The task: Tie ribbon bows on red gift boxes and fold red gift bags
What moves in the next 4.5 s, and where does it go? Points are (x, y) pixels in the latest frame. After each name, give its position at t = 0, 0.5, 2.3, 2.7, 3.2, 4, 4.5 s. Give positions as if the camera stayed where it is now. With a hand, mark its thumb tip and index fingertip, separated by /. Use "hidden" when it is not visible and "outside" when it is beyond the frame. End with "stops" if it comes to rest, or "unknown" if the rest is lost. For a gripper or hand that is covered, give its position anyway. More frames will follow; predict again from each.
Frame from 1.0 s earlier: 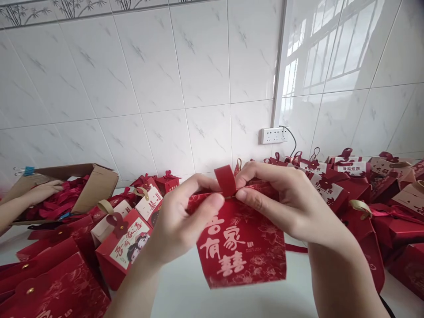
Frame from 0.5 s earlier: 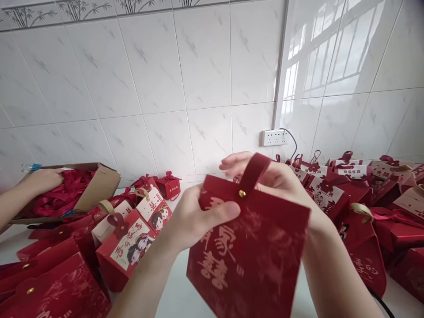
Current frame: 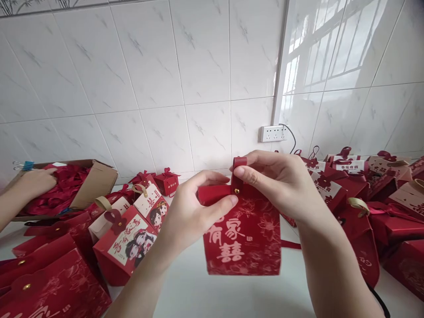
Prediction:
left hand: (238, 194)/(231, 184) (236, 195)/(235, 201) (253, 218)/(253, 224) (246, 229)/(248, 227) (246, 228)/(249, 231) (238, 229)/(246, 233) (229, 226)/(236, 226)
right hand: (233, 170)/(235, 181) (228, 179)/(230, 193) unknown

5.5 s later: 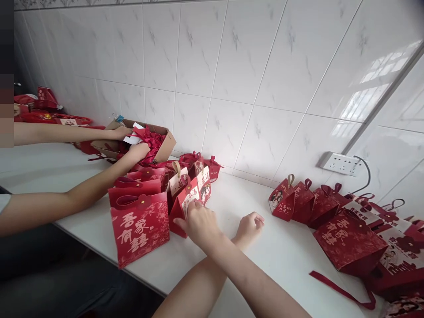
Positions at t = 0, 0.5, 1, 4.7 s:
bride-and-groom gift bag with red loop: (187, 208) (274, 189) (292, 186) hidden
right hand: (180, 218)/(188, 216) (292, 176)/(277, 177) (362, 171)/(340, 169) unknown

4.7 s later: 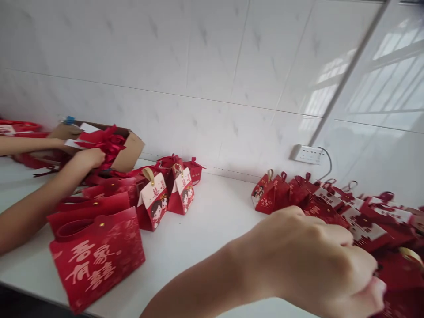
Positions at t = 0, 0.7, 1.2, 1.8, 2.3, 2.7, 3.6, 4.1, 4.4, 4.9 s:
cream and red cartoon gift bag with gold loop: (182, 192) (178, 193) (204, 203) (298, 240) (354, 263) (358, 264) (353, 258) (366, 256) (372, 258) (382, 256)

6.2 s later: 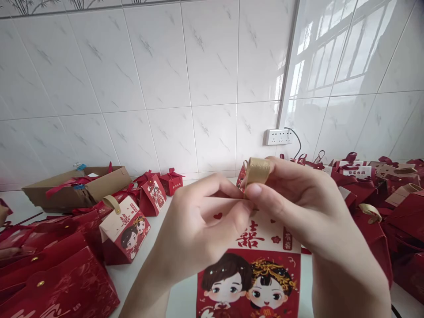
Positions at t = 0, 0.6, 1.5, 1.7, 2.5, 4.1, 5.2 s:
cream and red cartoon gift bag with gold loop: (249, 263) (248, 264) (238, 246) (257, 251) (250, 249) hidden hidden
left hand: (250, 200)/(243, 212) (250, 206)/(237, 214) (244, 182)/(224, 164) (245, 192)/(220, 162) (242, 192)/(242, 200) unknown
right hand: (244, 193)/(250, 198) (242, 180)/(258, 201) (256, 164)/(254, 181) (251, 167)/(249, 182) (247, 169)/(242, 161) unknown

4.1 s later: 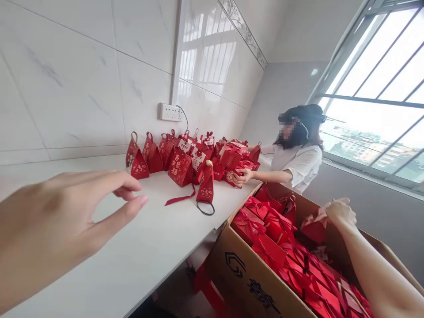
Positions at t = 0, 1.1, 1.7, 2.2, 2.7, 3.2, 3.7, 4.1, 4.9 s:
cream and red cartoon gift bag with gold loop: hidden hidden hidden (55, 214) (79, 211) (106, 221) (102, 219) (110, 223) (102, 227)

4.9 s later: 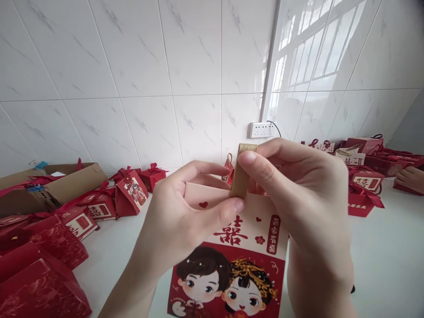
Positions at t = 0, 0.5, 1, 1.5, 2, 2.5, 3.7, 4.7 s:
cream and red cartoon gift bag with gold loop: (231, 258) (230, 260) (215, 225) (217, 229) (215, 227) (222, 235) (226, 232) (233, 251)
left hand: (243, 199)/(231, 176) (248, 198)/(235, 186) (199, 164)/(186, 158) (200, 167)/(190, 160) (193, 168)/(185, 161) (199, 177)/(188, 172) (215, 179)/(210, 165) (233, 189)/(234, 197)
right hand: (243, 152)/(243, 175) (234, 154)/(238, 174) (216, 214)/(231, 157) (270, 135)/(268, 141) (214, 192)/(217, 161) (219, 197)/(216, 171) (230, 166)/(225, 185) (238, 157)/(223, 137)

